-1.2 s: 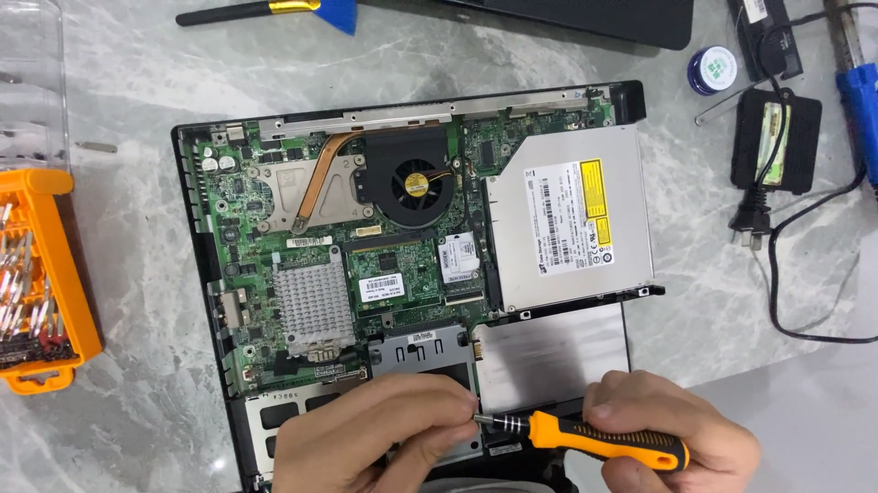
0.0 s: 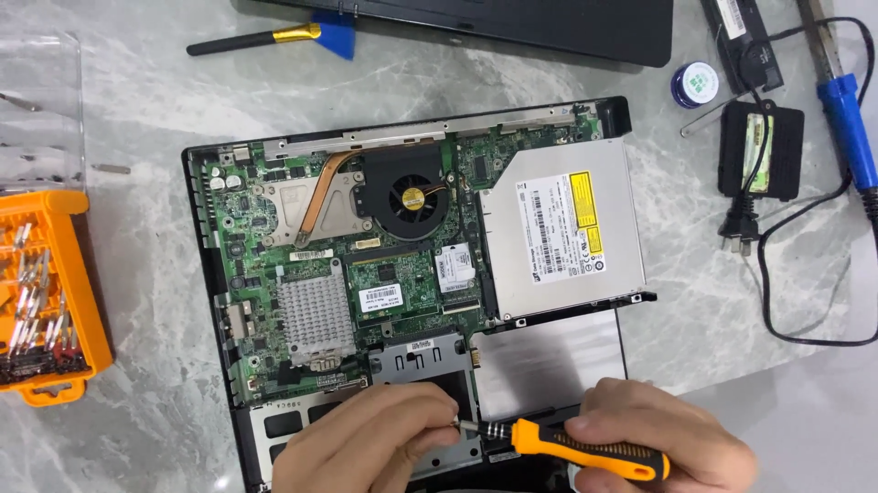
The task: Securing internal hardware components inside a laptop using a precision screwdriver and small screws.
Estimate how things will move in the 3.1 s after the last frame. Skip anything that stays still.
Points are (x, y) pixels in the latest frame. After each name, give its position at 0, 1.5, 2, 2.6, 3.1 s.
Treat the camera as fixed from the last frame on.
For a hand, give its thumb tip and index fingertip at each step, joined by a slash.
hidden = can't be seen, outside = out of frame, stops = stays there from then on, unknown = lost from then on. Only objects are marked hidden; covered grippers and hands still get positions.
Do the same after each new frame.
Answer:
orange and black precision screwdriver: (571, 448) (569, 431) (566, 432) (562, 411) (510, 267)
tiny silver screw: (456, 422) (460, 425) (465, 426) (459, 402) (424, 261)
left hand: (461, 428)/(461, 417) (457, 427)/(462, 419) (467, 428)/(466, 431) (454, 414)/(454, 398) (244, 351)/(253, 324)
right hand: (571, 473)/(570, 420) (587, 442)/(577, 407) (583, 440)/(572, 408) (576, 427)/(583, 388) (521, 297)/(503, 250)

